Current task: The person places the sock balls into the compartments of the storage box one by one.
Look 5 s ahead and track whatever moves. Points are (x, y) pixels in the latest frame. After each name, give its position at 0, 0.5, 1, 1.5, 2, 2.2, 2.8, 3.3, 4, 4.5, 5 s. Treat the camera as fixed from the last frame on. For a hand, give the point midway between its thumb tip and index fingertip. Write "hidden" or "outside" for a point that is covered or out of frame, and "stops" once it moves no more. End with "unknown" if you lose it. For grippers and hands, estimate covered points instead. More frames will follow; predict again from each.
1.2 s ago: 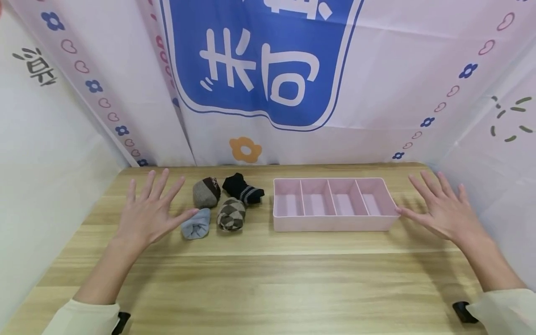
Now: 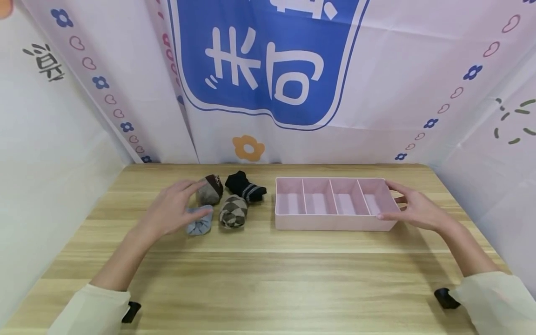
gray and brown sock ball: (210, 190) (210, 190) (210, 190) (209, 189) (208, 190) (208, 190) (211, 186) (217, 185) (226, 184) (241, 180) (253, 179)
left hand: (203, 195) (201, 188) (203, 187) (204, 187) (203, 187) (201, 187) (204, 185) (210, 184) (219, 183) (233, 180) (245, 178)

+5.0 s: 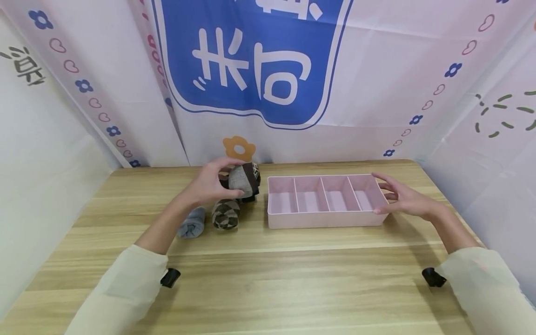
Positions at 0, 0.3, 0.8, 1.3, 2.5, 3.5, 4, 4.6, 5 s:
gray and brown sock ball: (245, 180) (252, 179) (266, 177) (282, 183) (310, 191) (328, 188) (335, 186) (338, 186) (345, 184)
left hand: (237, 178) (243, 178) (257, 178) (274, 183) (304, 190) (321, 188) (329, 186) (332, 185) (339, 185)

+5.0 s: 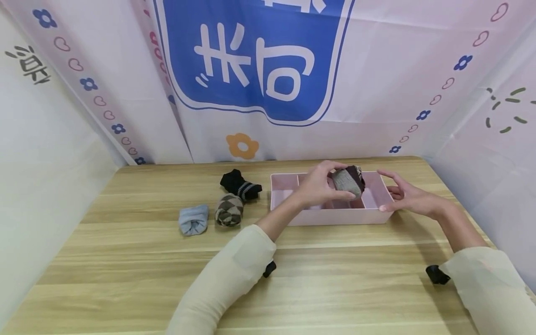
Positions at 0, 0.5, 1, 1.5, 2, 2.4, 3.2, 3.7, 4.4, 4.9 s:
gray and brown sock ball: (349, 181) (360, 182) (364, 182) (369, 183) (373, 187) (374, 188) (370, 193) stops
left hand: (343, 182) (354, 182) (359, 182) (365, 182) (370, 184) (370, 186) (364, 191) (363, 192) (338, 193) (316, 196)

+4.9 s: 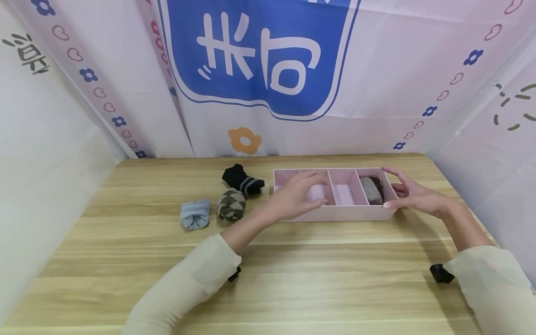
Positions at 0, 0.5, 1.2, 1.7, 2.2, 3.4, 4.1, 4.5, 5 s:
light blue sock ball: (195, 215) (195, 215) (195, 215) (195, 215) (195, 215) (198, 213) (201, 212) (203, 207) (203, 200)
left hand: (319, 192) (291, 188) (254, 188) (228, 185) (210, 193) (201, 209) (204, 205) (204, 200) (202, 192)

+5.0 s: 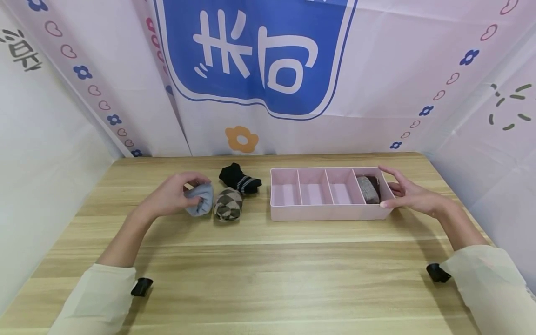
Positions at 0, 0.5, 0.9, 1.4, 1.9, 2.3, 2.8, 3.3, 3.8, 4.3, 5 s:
light blue sock ball: (199, 199) (206, 190) (213, 184) (225, 190) (240, 192) (247, 190) (256, 187) (268, 184) (285, 181) (303, 181) (327, 183)
left hand: (198, 192) (201, 182) (206, 178) (222, 182) (236, 183) (243, 180) (254, 178) (265, 178) (282, 173) (301, 173) (321, 177)

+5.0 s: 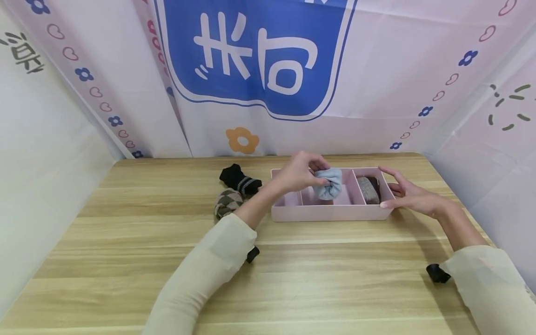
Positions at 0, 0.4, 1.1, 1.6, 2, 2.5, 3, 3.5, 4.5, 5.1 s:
light blue sock ball: (327, 183) (338, 184) (348, 186) (345, 195) stops
left hand: (321, 178) (332, 176) (343, 180) (340, 192) (341, 194) (330, 184) (296, 175) (260, 173) (237, 177) (235, 177)

